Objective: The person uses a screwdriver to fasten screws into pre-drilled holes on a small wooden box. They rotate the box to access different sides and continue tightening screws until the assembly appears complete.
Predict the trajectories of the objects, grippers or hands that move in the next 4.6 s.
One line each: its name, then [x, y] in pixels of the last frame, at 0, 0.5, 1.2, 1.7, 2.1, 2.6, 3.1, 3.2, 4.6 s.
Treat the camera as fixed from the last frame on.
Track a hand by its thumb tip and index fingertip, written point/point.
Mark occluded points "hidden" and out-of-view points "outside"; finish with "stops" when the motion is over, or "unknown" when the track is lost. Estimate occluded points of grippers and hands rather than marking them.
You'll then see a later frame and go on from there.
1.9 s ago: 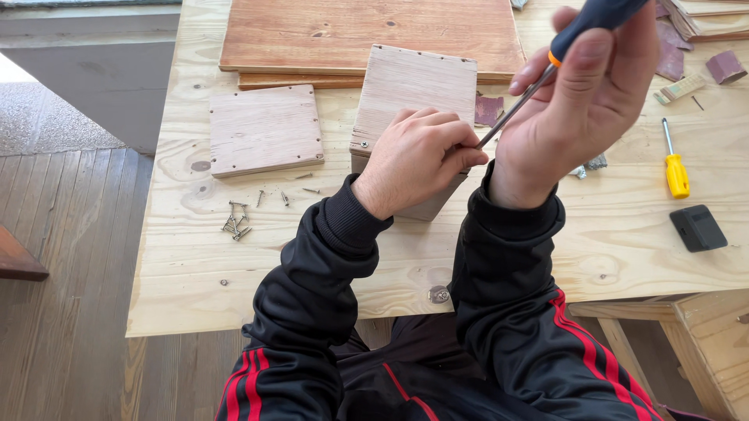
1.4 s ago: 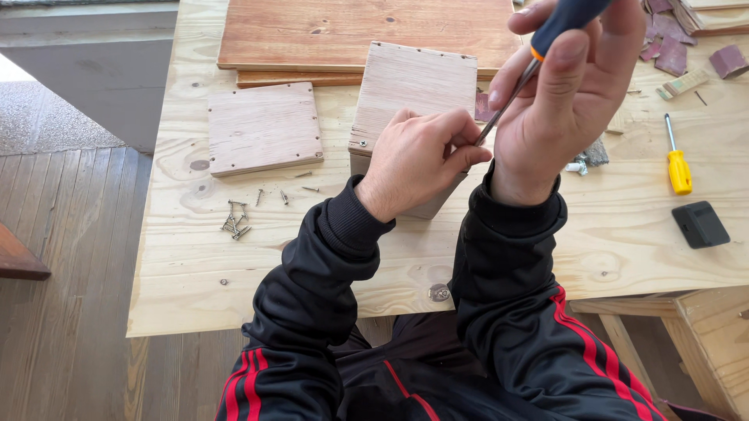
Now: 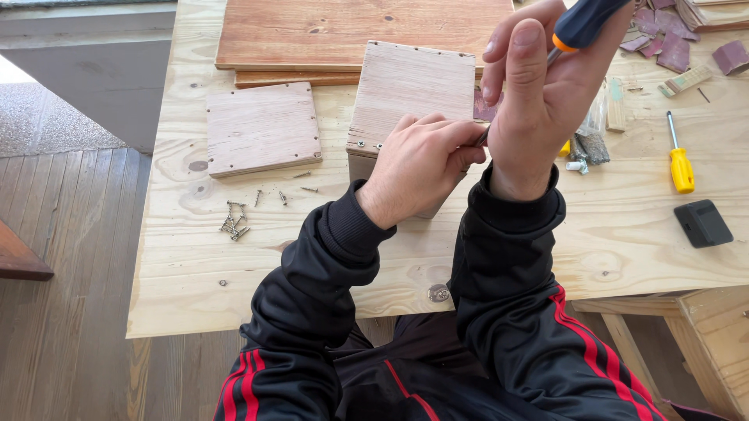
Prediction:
screwdriver with blue and orange handle: [561, 47] [557, 53] [552, 41] [571, 29] [624, 41] [651, 89] [527, 50] [518, 47] [506, 53]
left hand: [484, 151]/[484, 142] [484, 153]/[478, 150] [487, 158]/[464, 146] [490, 155]/[478, 140] [499, 156]/[488, 140] [336, 142]/[328, 131] [270, 175]/[264, 172] [266, 168]/[263, 169] [453, 144]/[443, 140]
right hand: [532, 18]/outside [530, 20]/outside [526, 21]/outside [556, 22]/[545, 2] [635, 32]/[598, 32] [676, 39]/[596, 12] [522, 24]/[473, 37] [503, 21]/[474, 48] [510, 27]/outside

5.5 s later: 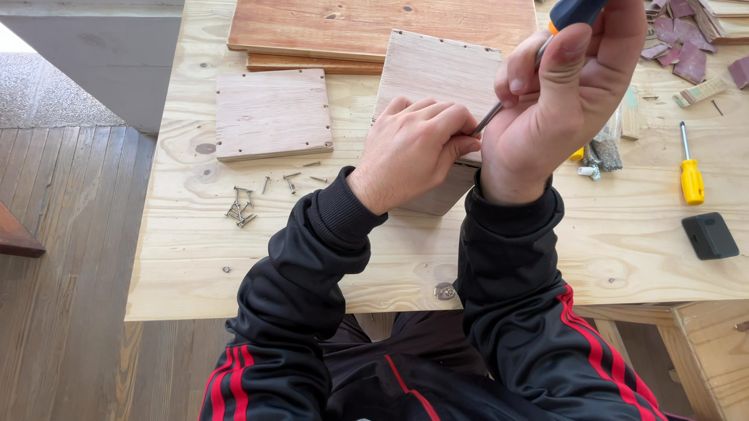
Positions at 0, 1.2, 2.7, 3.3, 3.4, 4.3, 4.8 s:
screwdriver with blue and orange handle: [552, 35] [560, 40] [538, 19] [542, 32] [539, 37] [542, 31] [542, 31]
right hand: [576, 31]/outside [606, 26]/[567, 34] [564, 1]/outside [602, 12]/[523, 16] [598, 13]/[513, 21] [605, 21]/[517, 7] [584, 17]/[543, 12]

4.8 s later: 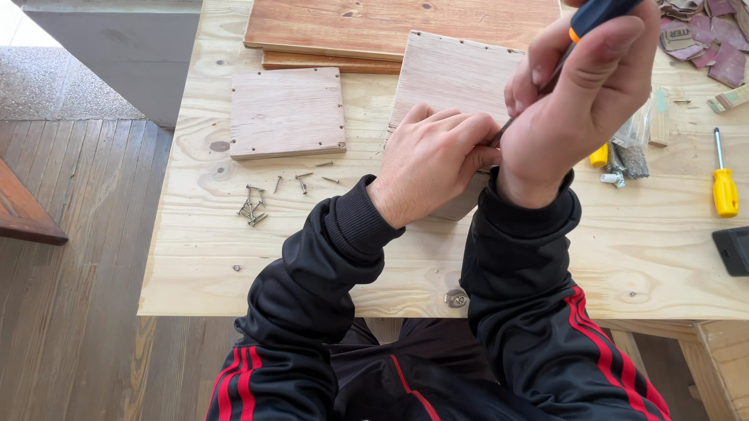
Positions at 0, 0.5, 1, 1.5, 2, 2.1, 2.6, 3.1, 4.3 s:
screwdriver with blue and orange handle: [575, 37] [571, 30] [570, 30] [563, 33] [585, 38] [572, 37] [580, 42] [577, 31] [556, 38]
right hand: [625, 23]/[576, 15] [637, 20]/[560, 30] [629, 14]/[578, 38] [609, 24]/outside [664, 21]/[563, 15] [647, 21]/[568, 36] [657, 22]/[565, 38] [623, 18]/outside [622, 19]/outside

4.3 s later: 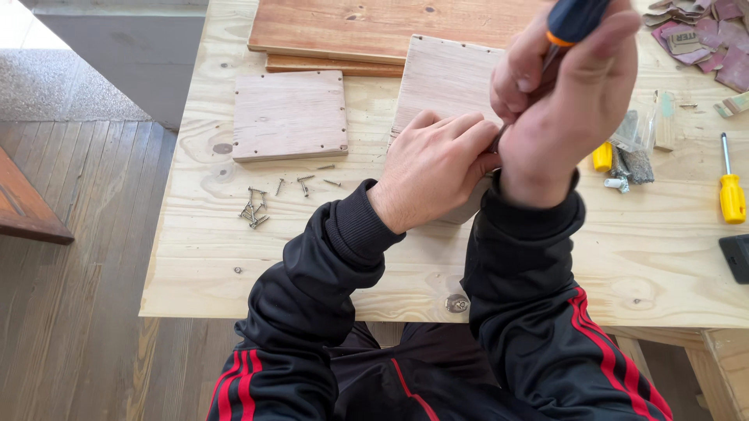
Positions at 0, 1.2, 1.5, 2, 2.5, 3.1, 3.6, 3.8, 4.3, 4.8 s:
screwdriver with blue and orange handle: [559, 41] [560, 46] [583, 51] [570, 39] [559, 20] [580, 48] [566, 41] [581, 39] [572, 23] [592, 38]
right hand: [626, 22]/outside [611, 33]/[564, 9] [664, 34]/[556, 19] [619, 24]/[576, 32] [589, 20]/outside [659, 21]/[556, 14] [621, 25]/[575, 34] [660, 20]/[557, 5] [617, 13]/outside [682, 30]/outside

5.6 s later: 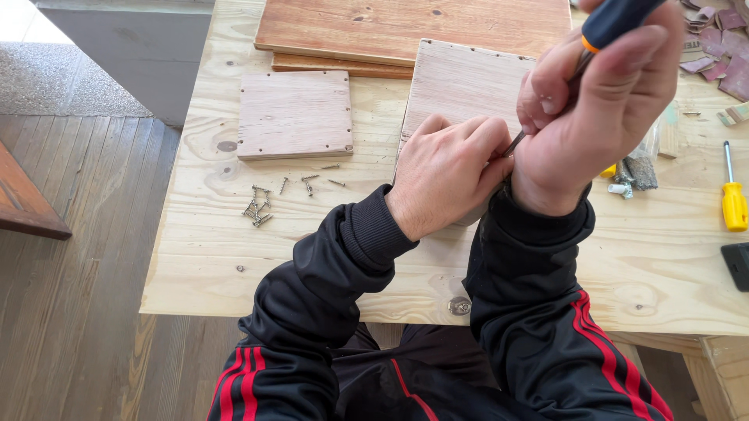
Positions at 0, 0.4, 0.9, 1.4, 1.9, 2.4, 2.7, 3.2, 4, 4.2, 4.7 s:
screwdriver with blue and orange handle: [590, 47] [598, 31] [577, 25] [570, 31] [573, 37] [536, 40] [568, 29] [604, 17] [626, 40] [605, 29] [607, 22]
left hand: [515, 156]/[494, 152] [512, 156]/[509, 144] [512, 157]/[497, 149] [511, 157]/[503, 150] [511, 154]/[507, 143] [508, 155]/[491, 147] [515, 155]/[498, 146] [520, 157]/[511, 146] [519, 157]/[508, 153] [519, 158]/[506, 155] [519, 158]/[500, 156]
right hand: [642, 38]/[598, 19] [642, 27]/outside [614, 24]/outside [620, 20]/outside [629, 23]/[580, 34] [541, 49]/outside [566, 31]/outside [617, 16]/outside [649, 17]/outside [628, 14]/outside [652, 17]/outside

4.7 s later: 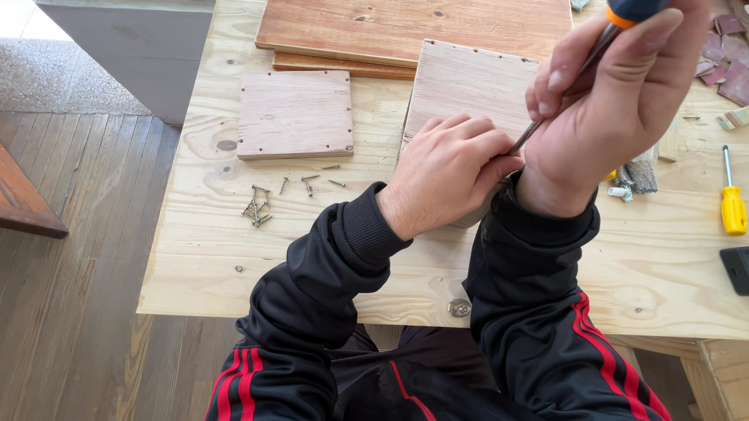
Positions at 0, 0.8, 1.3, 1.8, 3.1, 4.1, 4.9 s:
screwdriver with blue and orange handle: [616, 25] [589, 20] [614, 24] [591, 19] [653, 38] [598, 36] [585, 32]
small metal screw: hidden hidden hidden [502, 163] [493, 176] hidden hidden
left hand: [523, 160]/[503, 157] [525, 160]/[496, 153] [525, 159]/[493, 155] [521, 166]/[497, 153] [516, 190]/[481, 176] [334, 147]/[332, 151] [487, 149]/[491, 143]
right hand: [662, 20]/outside [617, 19]/outside [630, 11]/outside [602, 20]/outside [736, 11]/[665, 13] [644, 12]/outside [624, 15]/outside

